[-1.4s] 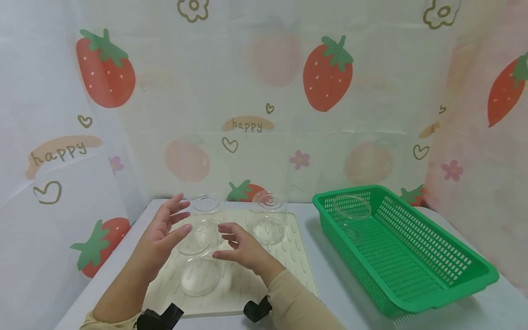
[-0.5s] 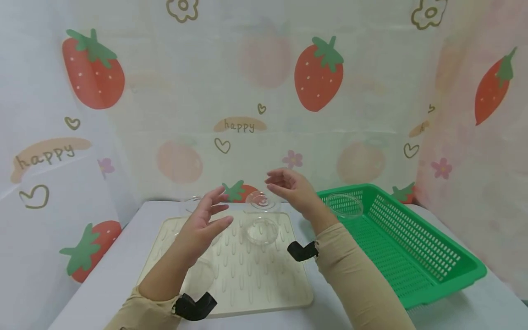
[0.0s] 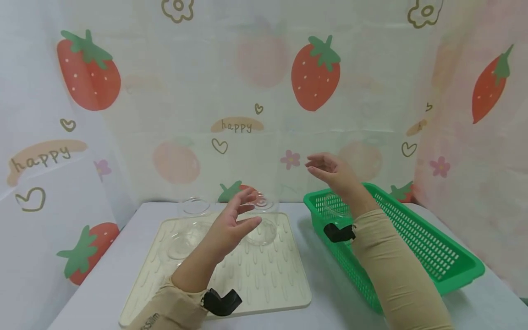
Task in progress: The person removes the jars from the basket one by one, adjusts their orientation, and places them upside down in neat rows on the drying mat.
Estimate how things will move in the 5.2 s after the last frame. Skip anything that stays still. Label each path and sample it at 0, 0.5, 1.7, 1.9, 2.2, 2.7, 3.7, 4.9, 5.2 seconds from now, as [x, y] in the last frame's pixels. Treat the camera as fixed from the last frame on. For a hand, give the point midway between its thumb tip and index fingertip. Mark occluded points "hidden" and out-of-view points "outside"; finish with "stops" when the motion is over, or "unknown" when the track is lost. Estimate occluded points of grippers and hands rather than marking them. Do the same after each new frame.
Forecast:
left hand: [256, 201] [275, 204] [287, 216] [286, 217] stops
right hand: [301, 165] [330, 168] [348, 187] [345, 189] [343, 194] [341, 201] [334, 202] stops

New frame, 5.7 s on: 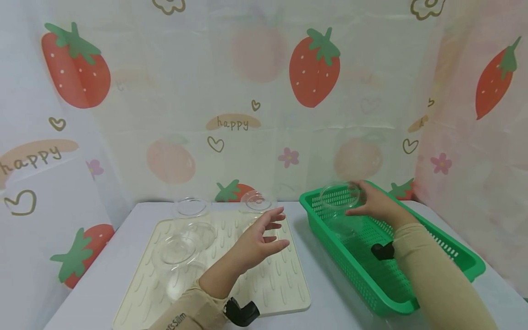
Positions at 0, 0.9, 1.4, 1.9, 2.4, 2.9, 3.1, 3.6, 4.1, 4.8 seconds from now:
clear plastic jar: [341, 209] [346, 193] [341, 183] [319, 182] [288, 184] [268, 203] [264, 209] [258, 213] [251, 215] [252, 220]
right hand: [338, 194] [343, 179] [339, 172] [322, 171] [293, 175] [281, 193] [278, 198] [278, 201] [275, 205] [275, 208]

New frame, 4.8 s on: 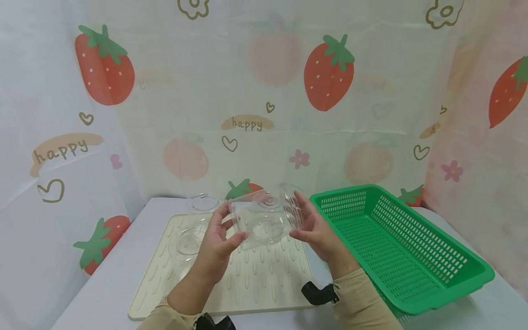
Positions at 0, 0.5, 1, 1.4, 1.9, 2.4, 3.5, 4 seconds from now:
clear plastic jar: [265, 216] [264, 226] [274, 232] [272, 237] [271, 235] [270, 239] [274, 254] [276, 254]
left hand: [240, 212] [245, 217] [258, 223] [263, 229] [265, 228] [260, 222] [255, 235] unknown
right hand: [287, 206] [285, 200] [273, 220] [272, 232] [272, 232] [274, 227] [280, 239] unknown

